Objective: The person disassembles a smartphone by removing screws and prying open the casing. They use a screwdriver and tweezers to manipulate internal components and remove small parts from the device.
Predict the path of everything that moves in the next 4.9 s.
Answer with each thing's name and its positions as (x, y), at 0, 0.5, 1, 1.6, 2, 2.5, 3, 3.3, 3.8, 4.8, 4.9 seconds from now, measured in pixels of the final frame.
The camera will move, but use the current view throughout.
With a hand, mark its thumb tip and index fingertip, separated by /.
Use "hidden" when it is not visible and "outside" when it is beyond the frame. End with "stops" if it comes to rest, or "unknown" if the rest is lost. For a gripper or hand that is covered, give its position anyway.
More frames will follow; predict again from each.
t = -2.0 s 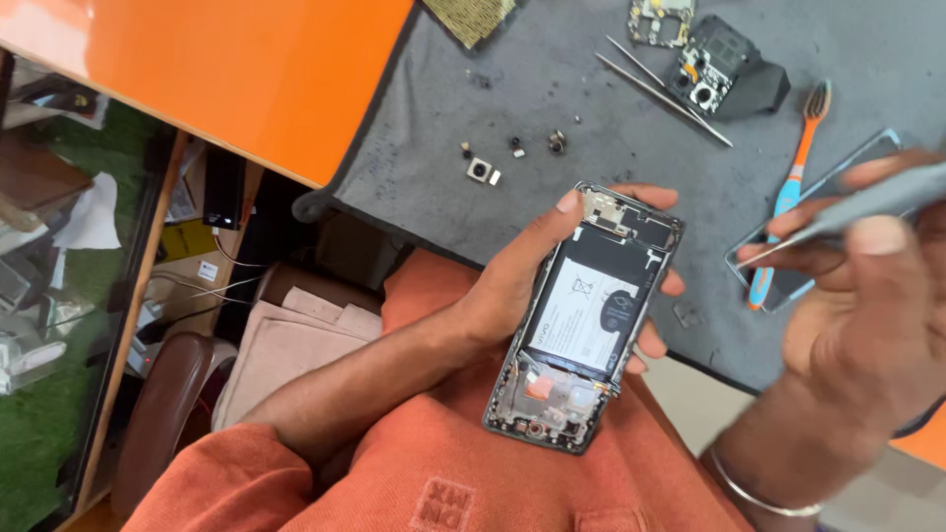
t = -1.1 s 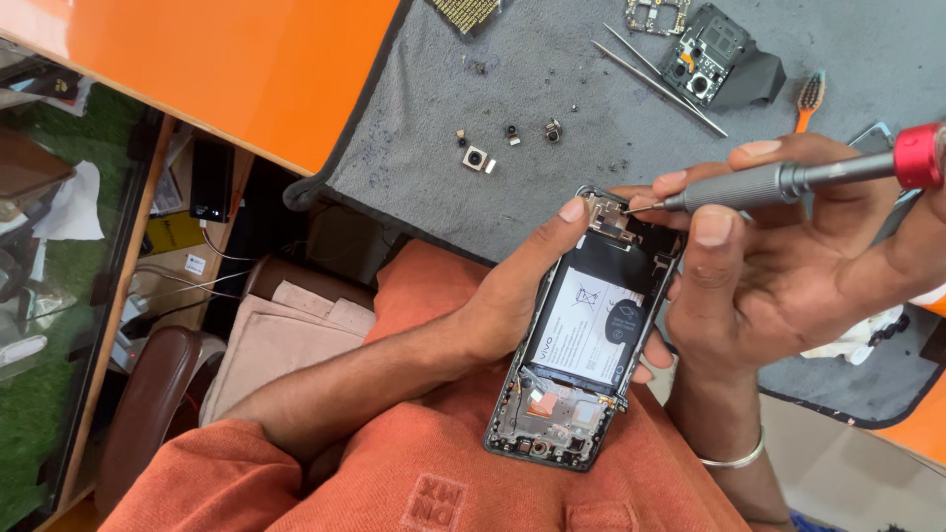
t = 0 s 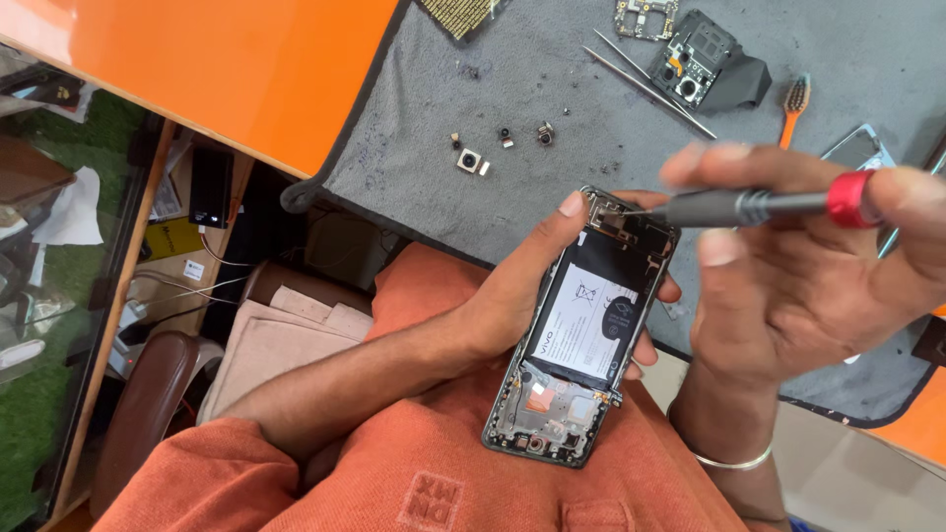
opened smartphone with exposed battery: (581, 327) (580, 326) (579, 328) (575, 329) (573, 329) (579, 321) (572, 342) (573, 335) (557, 304) (536, 284) (536, 290)
gray screwdriver with red cap: (746, 208) (753, 185) (751, 181) (732, 178) (723, 169) (715, 237) (681, 248) (700, 225) (738, 222) (651, 217) (630, 221)
left hand: (570, 191)/(661, 202) (565, 188)/(665, 206) (562, 189)/(667, 230) (565, 194)/(654, 259) (565, 192)/(657, 217) (577, 195)/(647, 243) (606, 246)/(628, 217) (622, 274)/(621, 202) (545, 209)/(612, 185) (504, 188)/(579, 185) (514, 194)/(590, 225)
right hand: (741, 202)/outside (728, 202)/outside (707, 200)/(912, 148) (698, 205)/(828, 162) (700, 205)/(785, 167) (651, 199)/(662, 190) (608, 223)/(634, 207) (631, 223)/(644, 219) (677, 198)/(689, 203) (602, 194)/(608, 183) (579, 203)/(589, 187)

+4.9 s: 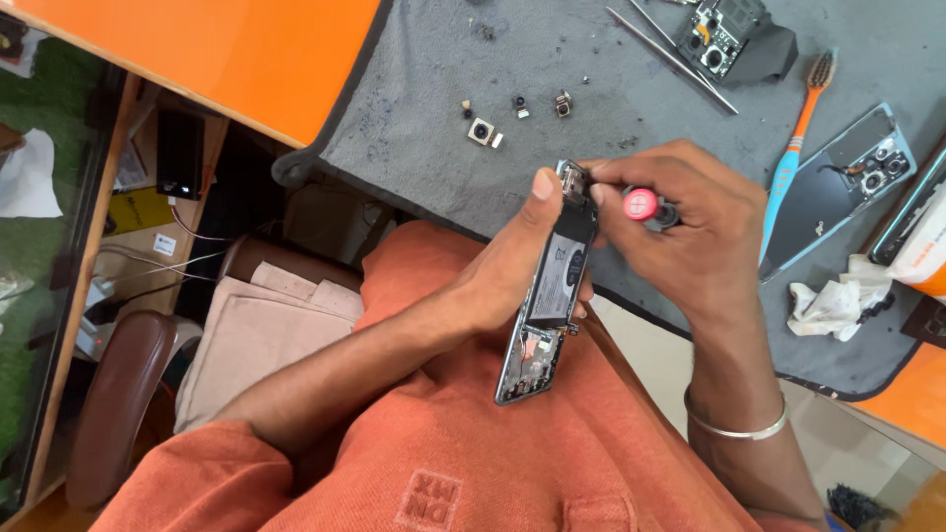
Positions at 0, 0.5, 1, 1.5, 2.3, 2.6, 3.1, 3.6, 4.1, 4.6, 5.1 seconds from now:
opened smartphone with exposed battery: (550, 281) (565, 299) (550, 280) (564, 290) (572, 296) (592, 304) (565, 312) (564, 321) (598, 289) (633, 277) (641, 279)
gray screwdriver with red cap: (655, 210) (650, 235) (709, 213) (681, 154) (843, 227) (861, 279) (753, 218) (768, 249) stops
thin shiny steel tweezers: (676, 58) (676, 58) (676, 58) (676, 58) (676, 58) (676, 58) (676, 58) (676, 58) (706, 62) (890, 256) (861, 413)
left hand: (535, 178)/(606, 212) (588, 201)/(611, 189) (550, 170)/(601, 172) (536, 161)/(641, 165) (537, 170)/(649, 172) (550, 172)/(664, 177) (498, 173)/(629, 163) (502, 161)/(628, 131) (529, 127)/(668, 133) (586, 94)/(727, 115) (594, 100)/(734, 126)
right hand: (601, 190)/(613, 172) (598, 207)/(617, 189) (656, 169)/(670, 178) (642, 149)/(668, 145) outside/(814, 237) (861, 307)/(814, 288) (682, 227)/(719, 184) (728, 199)/(762, 174) (751, 123)/(765, 128) outside (881, 411)/(832, 396)

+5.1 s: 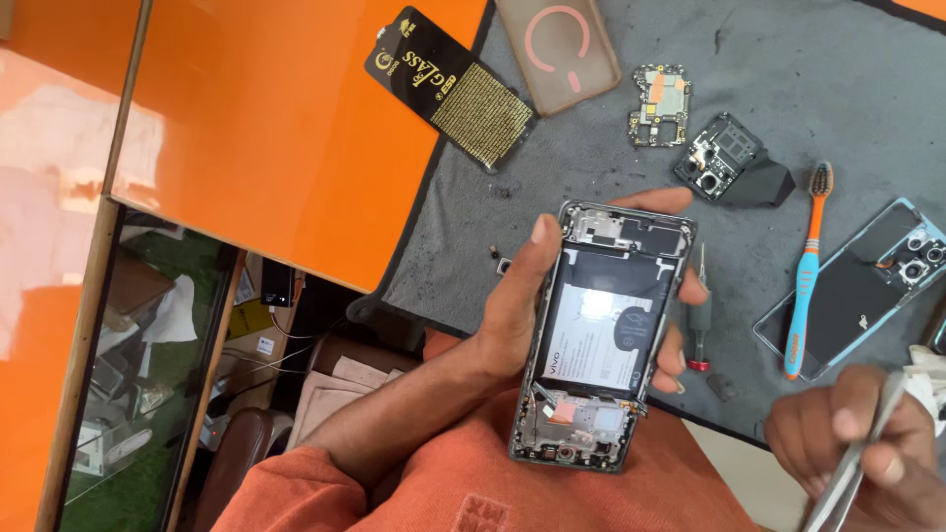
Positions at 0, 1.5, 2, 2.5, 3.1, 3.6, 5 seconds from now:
opened smartphone with exposed battery: (603, 337) (637, 345) (630, 346) (635, 350) (640, 355) (646, 357) (636, 346)
thin shiny steel tweezers: (857, 451) (876, 314) (862, 321) (887, 287) (889, 283) (896, 251) (872, 322)
left hand: (541, 216)/(659, 217) (586, 223)/(708, 247) (581, 224)/(707, 245) (592, 229)/(721, 255) (604, 230)/(730, 257) (625, 236)/(727, 262) (605, 219)/(715, 240)
right hand: (887, 451)/(841, 439) (884, 313)/outside (858, 323)/outside (899, 290)/outside (893, 286)/outside (883, 243)/(913, 189) (868, 323)/(931, 290)

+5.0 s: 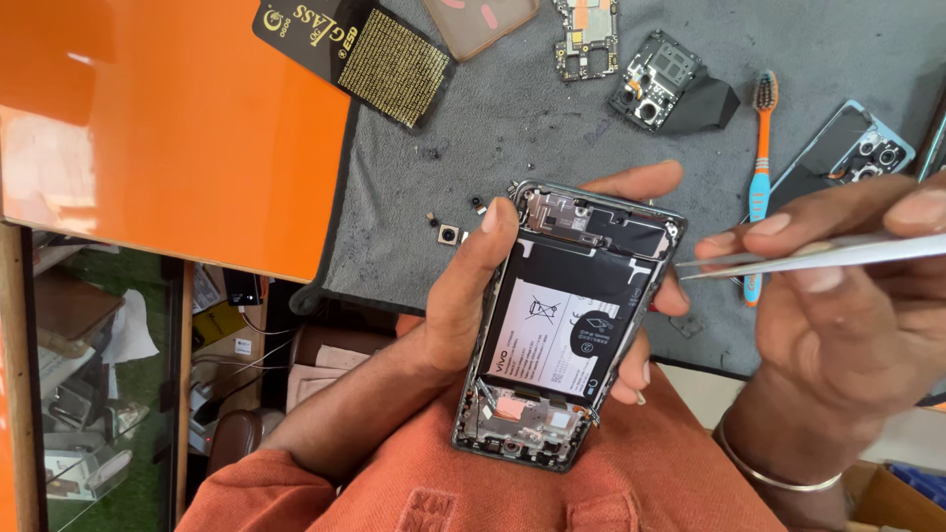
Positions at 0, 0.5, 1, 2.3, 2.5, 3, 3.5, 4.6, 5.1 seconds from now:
opened smartphone with exposed battery: (562, 330) (563, 329) (562, 334) (520, 296) (524, 309) (528, 315) (504, 322) (524, 329) (523, 365)
thin shiny steel tweezers: (828, 256) (814, 256) (814, 263) (857, 189) stops
wide matte gray tweezers: hidden hidden hidden outside outside outside (806, 380) (845, 301) (871, 337)
left hand: (493, 195)/(647, 189) (494, 193)/(633, 196) (494, 196)/(632, 198) (440, 190)/(606, 177) (463, 185)/(604, 175) (454, 182)/(600, 148) (406, 195)/(542, 170) (420, 194)/(591, 155) (370, 235)/(615, 152)
right hand: (825, 256)/(892, 211) (764, 242)/(831, 229) (761, 247)/(814, 226) outside outside outside (935, 318)/(886, 337) (791, 308)/(823, 267) (784, 276)/(789, 296)

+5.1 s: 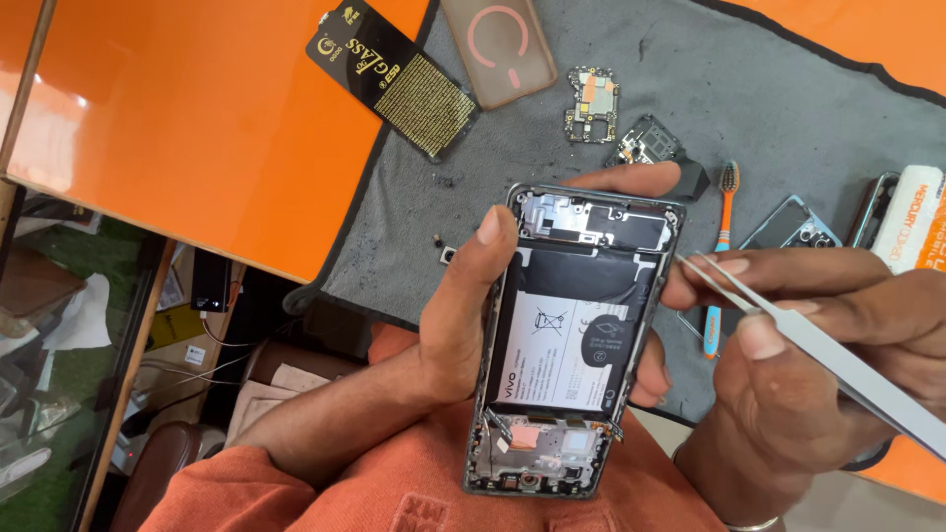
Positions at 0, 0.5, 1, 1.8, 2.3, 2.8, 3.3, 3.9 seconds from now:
opened smartphone with exposed battery: (569, 343) (576, 347) (581, 342) (567, 332) (574, 330) (599, 316) (595, 336) (589, 346)
wide matte gray tweezers: (828, 352) (817, 353) (812, 336) (747, 362) (798, 367) (796, 352) (745, 357) (819, 341)
left hand: (489, 207)/(647, 191) (502, 219)/(648, 198) (517, 248)/(651, 200) (495, 207)/(634, 187) (506, 219)/(646, 198) (579, 305)/(642, 207) (526, 238)/(643, 201) (526, 210)/(652, 220)
right hand: (764, 303)/(767, 319) (750, 306)/(783, 303) (741, 306)/(771, 303) (690, 303)/(718, 303) (718, 304)/(733, 299) (709, 287)/(742, 287) (699, 307)/(725, 309) (747, 298)/(777, 293)

